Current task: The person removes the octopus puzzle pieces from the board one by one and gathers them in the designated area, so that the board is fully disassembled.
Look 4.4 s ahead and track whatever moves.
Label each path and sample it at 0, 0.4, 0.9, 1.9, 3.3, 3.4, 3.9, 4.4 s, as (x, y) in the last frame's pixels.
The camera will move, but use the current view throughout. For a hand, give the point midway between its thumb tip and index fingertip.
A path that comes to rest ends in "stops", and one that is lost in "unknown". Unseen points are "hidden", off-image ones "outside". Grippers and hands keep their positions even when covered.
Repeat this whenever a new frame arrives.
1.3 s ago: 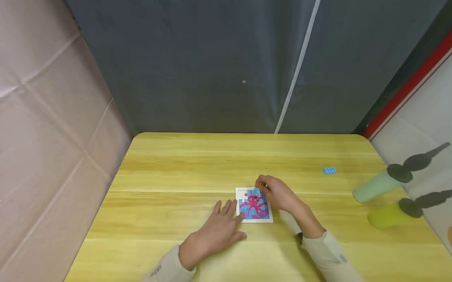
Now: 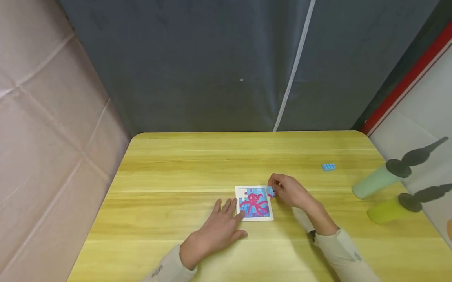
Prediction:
right hand: (273, 188) (275, 187) (276, 186) (274, 185) (254, 190) (253, 190) (248, 195) (248, 195)

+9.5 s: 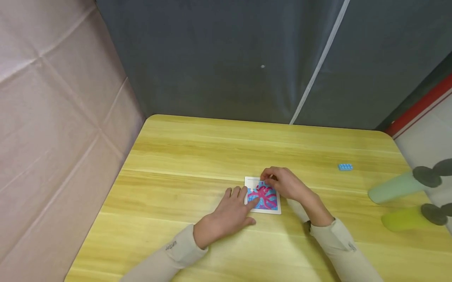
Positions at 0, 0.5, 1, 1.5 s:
puzzle piece with pink octopus head: (262, 185) (260, 184) (266, 184) (271, 184)
right hand: (264, 184) (263, 182) (269, 180) (274, 181)

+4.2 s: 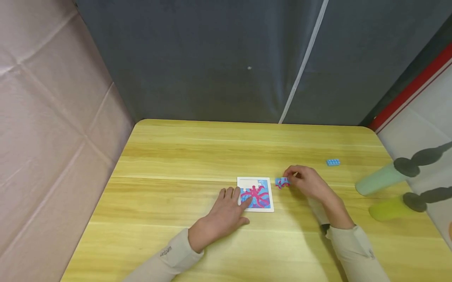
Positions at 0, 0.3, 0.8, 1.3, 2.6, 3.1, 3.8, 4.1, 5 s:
right hand: (288, 178) (290, 178) (292, 178) (295, 179) (292, 178) (284, 177) (270, 180) (265, 182) (262, 187)

